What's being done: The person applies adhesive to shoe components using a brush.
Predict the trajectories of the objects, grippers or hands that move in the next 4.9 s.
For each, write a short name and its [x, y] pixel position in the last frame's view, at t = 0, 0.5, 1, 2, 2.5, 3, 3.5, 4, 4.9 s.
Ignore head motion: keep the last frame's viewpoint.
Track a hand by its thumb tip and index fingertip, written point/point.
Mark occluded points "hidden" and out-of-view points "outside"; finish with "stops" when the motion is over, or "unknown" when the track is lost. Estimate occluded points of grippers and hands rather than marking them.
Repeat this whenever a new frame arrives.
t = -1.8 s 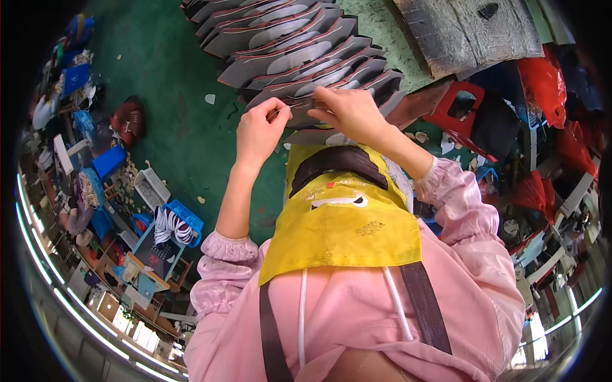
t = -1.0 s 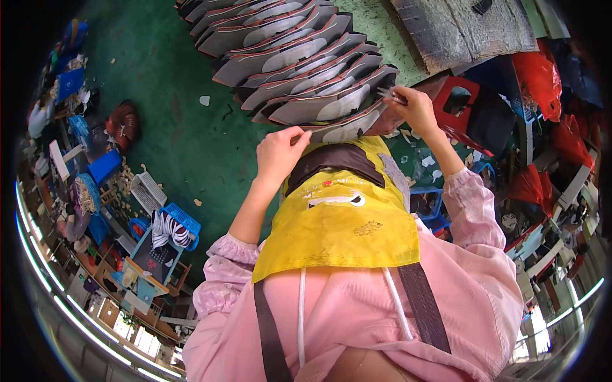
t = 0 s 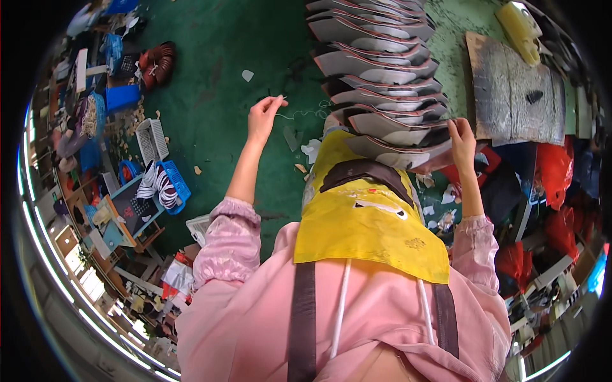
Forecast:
fanned bunch of grey shoe pieces: [381, 74] [381, 74] [381, 74] [380, 58] [406, 101] [479, 256] [480, 298] [482, 327] [479, 315]
white thread: [306, 113] [297, 89] [307, 81] hidden hidden hidden hidden hidden hidden
left hand: [281, 98]/[284, 105] [246, 44]/[245, 41] [255, 13]/[255, 14] outside [324, 38]/[341, 43] [478, 210]/[479, 216] [496, 277]/[489, 283] [499, 316]/[495, 320] [498, 247]/[492, 249]
right hand: [448, 122]/[451, 123] [462, 133]/[473, 125] [416, 201]/[414, 198] [375, 123]/[372, 117] [404, 201]/[403, 179] [444, 298]/[447, 290] [453, 321]/[458, 311] [459, 339]/[461, 333] [459, 287]/[457, 284]

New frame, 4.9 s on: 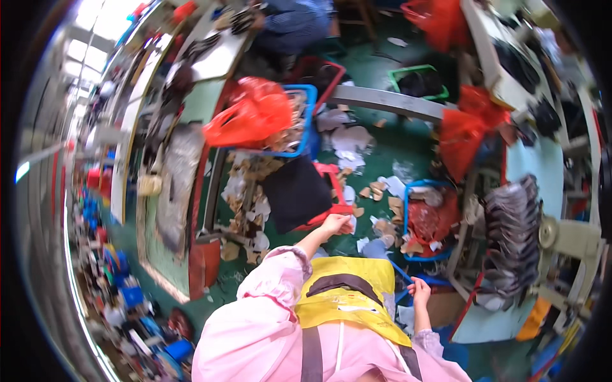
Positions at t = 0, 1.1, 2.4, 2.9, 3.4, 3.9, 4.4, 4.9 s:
stack of grey shoe pieces with black tabs: hidden [151, 130] [161, 200] [140, 185] [158, 184] [166, 166] [184, 139] [174, 139]
left hand: [350, 215]/[352, 224] [199, 225]/[204, 224] [152, 208]/[159, 201] [134, 198]/[146, 190] [152, 202]/[163, 196] [163, 177]/[171, 169] [181, 142]/[187, 131] [166, 151]/[177, 152]
right hand: [418, 278]/[412, 277] [188, 150]/[180, 142] [143, 194]/[146, 189] [119, 153]/[123, 153] [167, 114]/[173, 110] [172, 100]/[174, 96] [175, 99]/[171, 91] [175, 130]/[174, 126]

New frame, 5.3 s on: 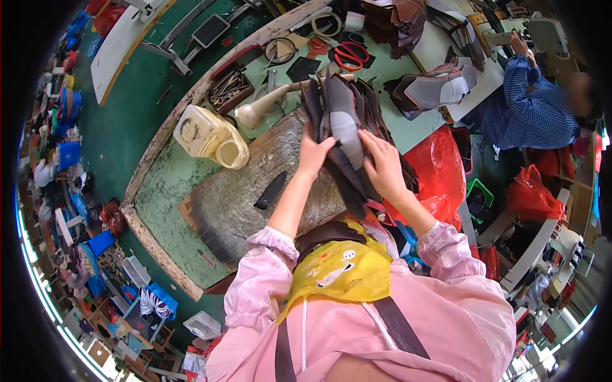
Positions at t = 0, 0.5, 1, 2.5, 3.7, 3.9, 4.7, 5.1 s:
black glue brush: [271, 191] [271, 191] [271, 191] [271, 191] [269, 204] [241, 163] [213, 192] [241, 143]
grey shoe piece with white patch: hidden hidden [218, 290] [188, 280] [206, 235] stops
left hand: [333, 142]/[319, 117] [267, 197]/[261, 178] [202, 270]/[208, 262] [181, 268]/[179, 259] [203, 219]/[206, 222] [202, 219]/[206, 223] [203, 218]/[204, 219] [198, 219]/[201, 219]
right hand: [369, 158]/[364, 132] [310, 226]/[306, 190] [249, 290]/[242, 265] [230, 288]/[232, 282] [271, 206]/[266, 201] [243, 169]/[241, 161] [216, 199]/[210, 193] [242, 149]/[246, 143]

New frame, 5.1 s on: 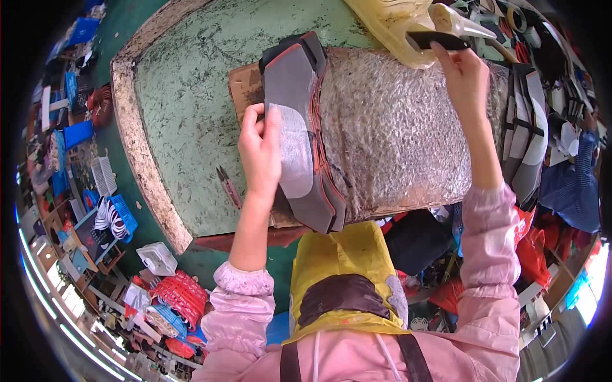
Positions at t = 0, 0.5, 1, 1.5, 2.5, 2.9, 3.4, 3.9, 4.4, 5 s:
black glue brush: [437, 40] [338, 178] [344, 226] [307, 82] [418, 77] [396, 76] [342, 78] [352, 170] [357, 219] [301, 175]
grey shoe piece with white patch: [295, 145] [293, 147] [292, 153] [288, 154] [140, 71] [133, 70] stops
left hand: [271, 106]/[272, 111] [277, 140]/[270, 124] [278, 136]/[270, 122] [234, 122]/[271, 120] [126, 85]/[138, 79] [291, 164]/[270, 123] [288, 158]/[274, 133] [289, 152]/[273, 129] [289, 146]/[272, 125] [239, 129]/[275, 125]
right hand: [438, 48]/[443, 46] [350, 176]/[337, 170] [363, 219]/[348, 211] [326, 79]/[314, 69] [424, 99]/[416, 84] [397, 93]/[390, 83] [344, 91]/[336, 80] [356, 172]/[342, 164] [369, 214]/[353, 212] [331, 152]/[292, 151]

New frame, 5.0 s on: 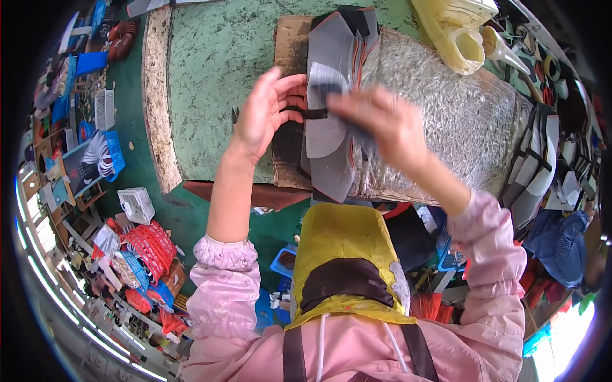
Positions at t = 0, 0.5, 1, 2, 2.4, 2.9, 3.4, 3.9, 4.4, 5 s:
black glue brush: [346, 115] [391, 104] [439, 85] [392, 101] [386, 177] [351, 167] [399, 101] [401, 95] [493, 65] [378, 118]
grey shoe piece with white patch: [328, 110] [289, 119] [177, 10] outside stops
grey shoe piece with white patch: hidden [332, 92] [332, 92] [333, 99] [333, 107] [332, 107] [334, 104] [165, 17] [172, 13] [172, 13]
left hand: [277, 68]/[311, 79] [276, 128]/[267, 101] [145, 22]/[152, 20] [323, 108]/[312, 82] [324, 105]/[312, 81] [274, 72]/[306, 84] [325, 110]/[317, 93] [139, 33]/[134, 31] [252, 58]/[258, 48] [323, 94]/[325, 60]
right hand: [365, 116]/[332, 99] [393, 112]/[382, 94] [433, 104]/[430, 88] [382, 107]/[379, 105] [382, 181]/[372, 168] [354, 169]/[346, 155] [408, 110]/[399, 94] [406, 108]/[399, 91] [489, 69]/[485, 69] [378, 122]/[370, 110]

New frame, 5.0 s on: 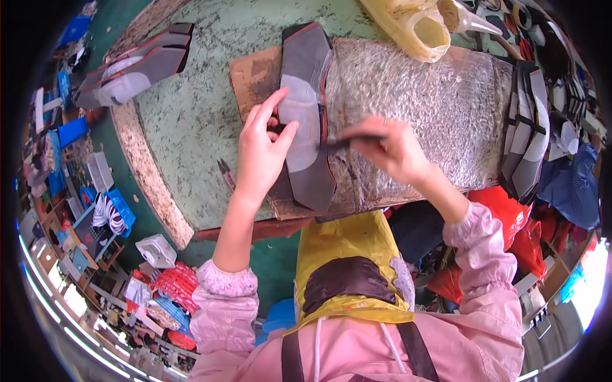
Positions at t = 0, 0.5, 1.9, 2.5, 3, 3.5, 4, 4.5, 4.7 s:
stack of grey shoe pieces with black tabs: [526, 129] [526, 129] [526, 129] [526, 129] [528, 123] [522, 118] [521, 107] [527, 116] [531, 128]
black glue brush: [352, 142] [350, 183] [430, 112] [423, 112] stops
grey shoe piece with white patch: [303, 119] [303, 125] [131, 135] [129, 96] stops
left hand: [295, 127]/[287, 93] [294, 120]/[284, 89] [104, 149]/[105, 138] [88, 144]/[92, 139] [213, 92]/[215, 81] [346, 133]/[357, 134] [361, 152]/[372, 154] [399, 174]/[408, 167] [446, 197]/[450, 159]
right hand: [355, 142]/[344, 132] [368, 191]/[354, 180] [441, 117]/[439, 138] [551, 159]/[552, 155] [504, 148]/[527, 136] [521, 145]/[532, 143] [508, 149]/[527, 131] [514, 154]/[531, 139] [520, 176]/[537, 157]

